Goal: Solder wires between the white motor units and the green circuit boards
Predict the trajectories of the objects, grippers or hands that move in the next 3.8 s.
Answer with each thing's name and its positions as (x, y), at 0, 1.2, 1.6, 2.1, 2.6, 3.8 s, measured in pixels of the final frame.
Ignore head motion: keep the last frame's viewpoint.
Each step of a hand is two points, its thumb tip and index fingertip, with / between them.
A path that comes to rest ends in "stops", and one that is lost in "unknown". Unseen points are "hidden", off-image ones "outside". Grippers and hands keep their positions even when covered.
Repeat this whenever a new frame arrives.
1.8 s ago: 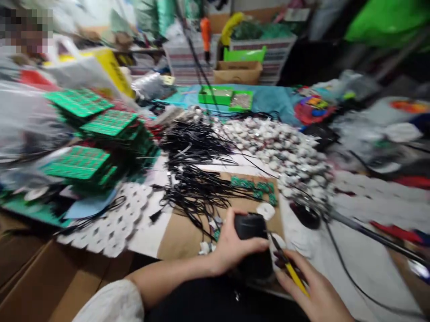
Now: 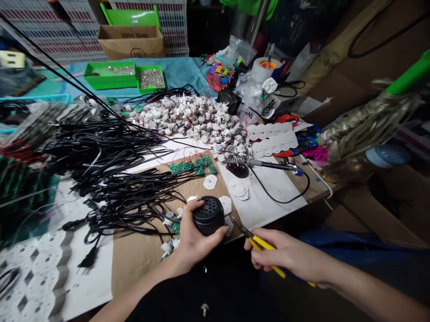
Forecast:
black cylindrical plastic housing: (209, 217) (215, 251) (211, 231) (207, 215) stops
long yellow-handled cutters: (259, 242) (244, 219) (253, 204) (241, 224) (252, 226) (248, 228)
left hand: (222, 227)/(200, 204) (220, 224)/(237, 245) (209, 216)/(217, 219) (217, 216)/(195, 198) (226, 225)/(202, 200) (219, 213)/(196, 196)
right hand: (249, 256)/(249, 251) (257, 206)/(247, 210) (256, 198)/(246, 195) (231, 233)/(233, 230) (244, 237)/(251, 239) (242, 243)/(241, 232)

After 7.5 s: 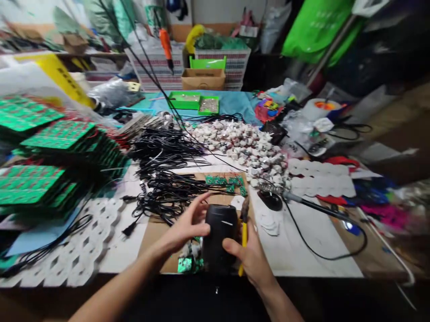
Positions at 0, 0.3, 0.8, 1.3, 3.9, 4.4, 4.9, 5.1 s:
black cylindrical plastic housing: (220, 238) (224, 236) (227, 218) (243, 234) (232, 217) (232, 215) (228, 221) (227, 224)
long yellow-handled cutters: (244, 231) (250, 230) (267, 284) (295, 317) hidden hidden (230, 230) (278, 254)
left hand: (205, 225)/(205, 192) (232, 228)/(223, 201) (237, 230)/(221, 196) (245, 245)/(241, 213) (233, 213)/(236, 221) (239, 224)/(240, 216) unknown
right hand: (223, 237)/(230, 216) (246, 232)/(246, 228) (262, 265)/(247, 266) (278, 275)/(268, 297) unknown

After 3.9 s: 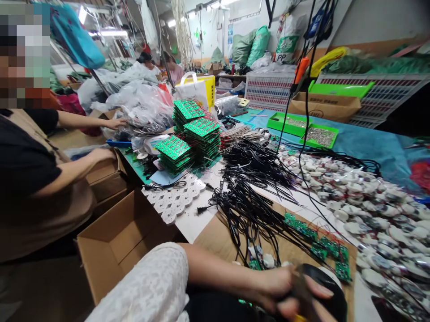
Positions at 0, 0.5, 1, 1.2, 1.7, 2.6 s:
black cylindrical plastic housing: (322, 291) (328, 287) (331, 294) (333, 296) (361, 319) outside
long yellow-handled cutters: hidden hidden (359, 321) outside outside outside
left hand: (330, 289)/(325, 299) (346, 316)/(345, 304) unknown

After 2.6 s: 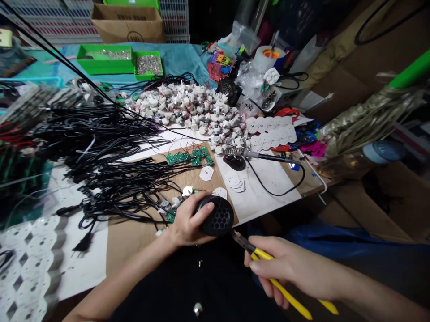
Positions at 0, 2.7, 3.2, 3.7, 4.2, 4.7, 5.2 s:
black cylindrical plastic housing: (215, 216) hidden hidden (213, 177) stops
white oval lid: hidden outside hidden outside (87, 214) (109, 168) (132, 165)
left hand: (220, 229)/(213, 206) outside unknown

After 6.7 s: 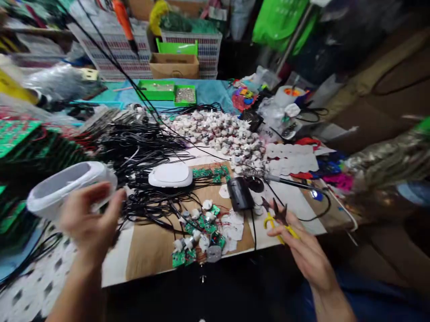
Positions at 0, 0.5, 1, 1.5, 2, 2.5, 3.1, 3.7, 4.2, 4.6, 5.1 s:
black cylindrical plastic housing: (240, 194) (241, 192) (240, 190) (242, 197) (255, 211) (258, 226) (255, 208) (247, 196) (241, 188) (242, 205) (241, 208)
small yellow-handled cutters: (279, 224) (265, 203) (261, 203) (276, 257) (285, 270) (284, 282) (280, 249) (276, 209) (261, 200) (268, 206) (263, 207)
white plastic tub: (71, 192) (93, 189) stops
left hand: (125, 195)/(106, 186) (239, 188)/(224, 179) (248, 192)/(234, 177) (238, 212)/(239, 175) (245, 219)/(253, 193) (243, 222)/(262, 223) (246, 214)/(254, 195) (259, 203)/(244, 174) (253, 192)/(236, 167) (245, 207)/(245, 185) (250, 210)/(244, 186)
right hand: (282, 227)/(269, 236) (260, 200)/(258, 207) (253, 198)/(254, 208) (281, 240)/(282, 268) (288, 246)/(285, 278) (278, 254)/(276, 271) (267, 245)/(271, 256) (281, 201)/(275, 199) (257, 203)/(256, 198) (271, 204)/(264, 201) (268, 205)/(258, 199)

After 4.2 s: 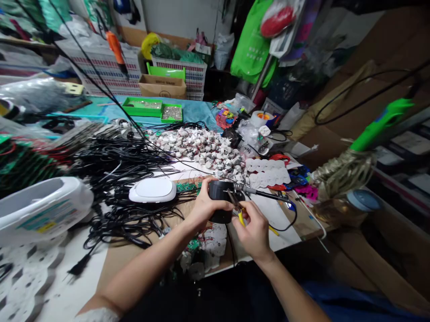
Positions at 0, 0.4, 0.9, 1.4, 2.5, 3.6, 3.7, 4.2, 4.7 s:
black cylindrical plastic housing: (221, 201) (221, 218) (221, 221) (225, 222) (225, 224) (225, 219) (223, 218) (217, 211) (223, 216)
small yellow-handled cutters: (239, 212) (245, 218) (242, 219) (248, 219) (246, 216) (251, 240) (251, 238) (250, 228) (246, 231)
left hand: (232, 205)/(217, 182) (223, 220)/(225, 199) (228, 222)/(225, 200) (234, 224)/(227, 201) (218, 219)/(229, 193) (234, 227)/(232, 207) (232, 226)/(230, 207) (228, 221)/(221, 200) (232, 222)/(229, 204)
right hand: (236, 216)/(235, 211) (248, 216)/(241, 213) (246, 217)/(238, 212) (258, 213)/(251, 214) (251, 213)/(244, 213) (250, 247)/(251, 246) (250, 246)/(250, 246) (248, 237)/(253, 239) (246, 242)/(246, 236)

